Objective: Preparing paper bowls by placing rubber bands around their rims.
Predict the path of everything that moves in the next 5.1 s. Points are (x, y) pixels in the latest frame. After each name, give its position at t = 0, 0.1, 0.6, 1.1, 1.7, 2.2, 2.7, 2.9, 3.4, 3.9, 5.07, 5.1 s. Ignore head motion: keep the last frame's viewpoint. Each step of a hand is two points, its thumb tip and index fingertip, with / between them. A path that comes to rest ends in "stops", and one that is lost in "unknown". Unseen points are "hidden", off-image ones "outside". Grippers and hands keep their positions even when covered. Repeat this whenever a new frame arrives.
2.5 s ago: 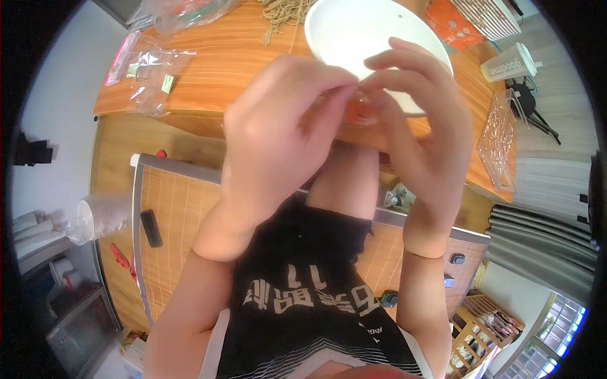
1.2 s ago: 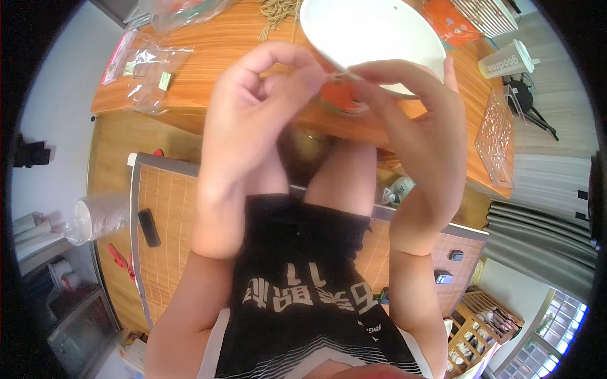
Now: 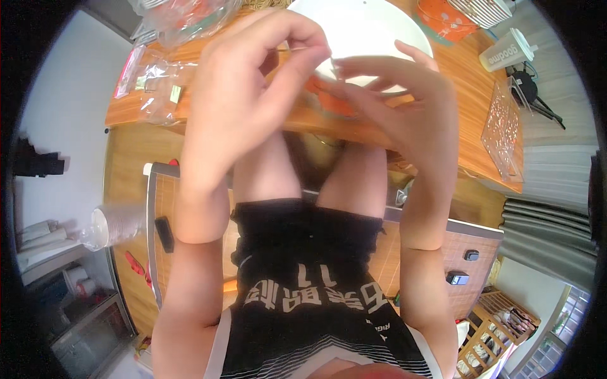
orange paper bowl with white inside: (358, 43) (356, 42) (360, 45) (354, 44) (354, 45) (387, 75) (386, 55) (383, 60) (383, 69) (383, 69) (378, 57) (379, 56)
piece of tan twine: (333, 64) (329, 66) (330, 67) (343, 84) (313, 70) (385, 43) (332, 66) (312, 53) (286, 63) (330, 44) (343, 61) (343, 60)
left hand: (306, 55)/(308, 50) (305, 53)/(304, 48) (315, 52)/(313, 46) (323, 99)/(333, 82) (292, 52)/(291, 42) outside (215, 66)/(232, 63) (182, 82)/(209, 67) (204, 86)/(236, 48) (328, 175)/(326, 119) (347, 105)/(341, 112) (348, 105)/(342, 112)
right hand: (343, 89)/(344, 76) (343, 88)/(344, 76) (346, 91)/(349, 82) (347, 91)/(350, 81) (349, 91)/(351, 77) (473, 98)/(470, 66) (415, 104)/(409, 94) (452, 93)/(446, 88) (280, 153)/(295, 126) (323, 159)/(321, 143) (397, 82)/(383, 71) (395, 83)/(381, 73)

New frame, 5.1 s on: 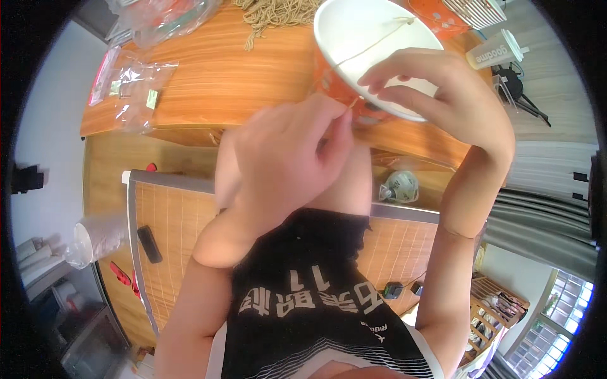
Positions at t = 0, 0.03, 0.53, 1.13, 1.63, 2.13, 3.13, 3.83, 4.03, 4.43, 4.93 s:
piece of tan twine: (340, 63) (340, 63) (339, 63) (342, 64) (344, 61) (339, 47) (334, 52) (358, 57) (362, 59) (362, 57) (362, 45)
left hand: (342, 111)/(337, 119) (343, 111)/(338, 119) (349, 109)/(343, 116) (328, 128)/(328, 120) (338, 117)/(339, 102) (329, 101)/(333, 96) (340, 104)/(340, 97) (343, 115)/(346, 106) (344, 115)/(348, 106) (338, 100)/(346, 91) (345, 89)/(355, 78)
right hand: (394, 87)/(381, 75) (393, 88)/(378, 76) (387, 94)/(370, 82) (390, 78)/(386, 70) (351, 125)/(360, 119) (338, 130)/(320, 107) (339, 121)/(348, 109) (374, 110)/(378, 102) (371, 114)/(377, 101) (375, 105)/(374, 95) (383, 91)/(380, 88)

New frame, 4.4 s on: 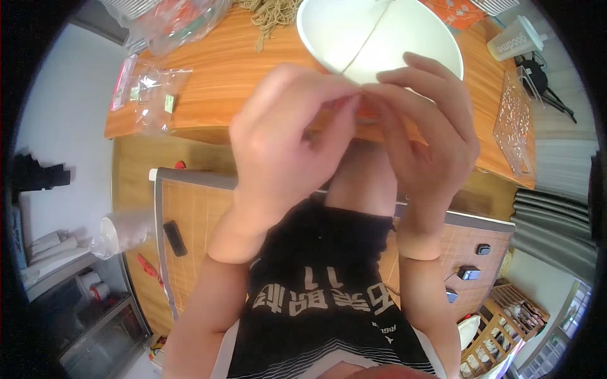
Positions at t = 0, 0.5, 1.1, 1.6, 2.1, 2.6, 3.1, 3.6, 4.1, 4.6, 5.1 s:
orange paper bowl with white inside: (379, 47) (380, 43) (384, 40) (381, 44) (364, 44) (359, 44) (350, 37) (450, 14) hidden hidden hidden
piece of tan twine: (360, 49) (357, 37) (356, 31) (337, 40) (328, 62) (336, 61) (345, 53) hidden hidden hidden hidden
left hand: (341, 97)/(346, 87) (347, 85)/(353, 72) (345, 84)/(353, 71) (322, 71)/(320, 64) (309, 55)/(311, 43) (327, 72)/(318, 63) (339, 50)/(326, 38) (305, 77)/(295, 26) (323, 74)/(322, 42) (319, 74)/(320, 51) (259, 18)/(260, 6)
right hand: (381, 100)/(377, 90) (386, 85)/(385, 82) (381, 81)/(378, 75) (375, 87)/(375, 69) (351, 82)/(355, 76) (340, 90)/(347, 73) (355, 91)/(360, 78) (482, 98)/(494, 65) unknown

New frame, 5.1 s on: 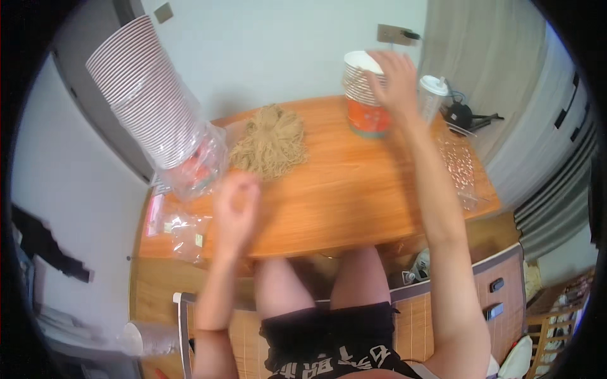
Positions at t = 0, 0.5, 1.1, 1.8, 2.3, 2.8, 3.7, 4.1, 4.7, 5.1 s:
orange paper bowl with white inside: (120, 43) (122, 36) hidden (321, 170) (329, 171) (329, 171) (329, 171) (313, 183) (296, 198) (296, 198)
piece of tan twine: hidden hidden hidden hidden hidden hidden (228, 344) (282, 287) (278, 294) (292, 269)
left hand: (254, 185)/(253, 177) (115, 38)/(114, 43) unknown
right hand: (372, 78)/(370, 60) (344, 136)/(342, 131) (357, 128)/(355, 125) (353, 118)/(344, 120) (364, 117)/(352, 120) (367, 117)/(354, 119) (378, 131)/(364, 119) (315, 213)/(310, 206) (297, 274)/(283, 264) (313, 265)/(311, 256)

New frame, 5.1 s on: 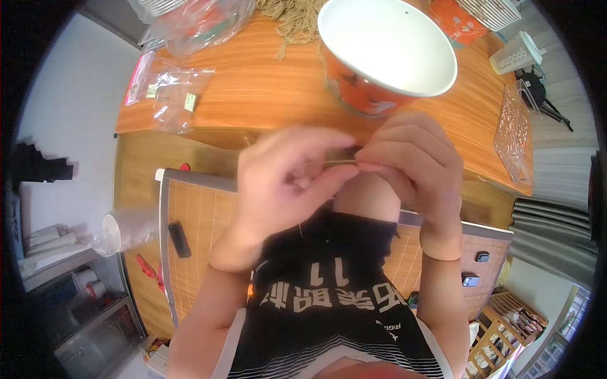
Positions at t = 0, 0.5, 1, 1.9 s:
piece of tan twine: (327, 163) (327, 152) (339, 107) (354, 90)
left hand: (340, 165)/(343, 140) (348, 134)/(349, 126) (352, 93)/(347, 89) (341, 111)/(337, 98)
right hand: (362, 165)/(368, 151) (426, 109)/(434, 112) (394, 65)/(382, 57) (390, 81)/(383, 72)

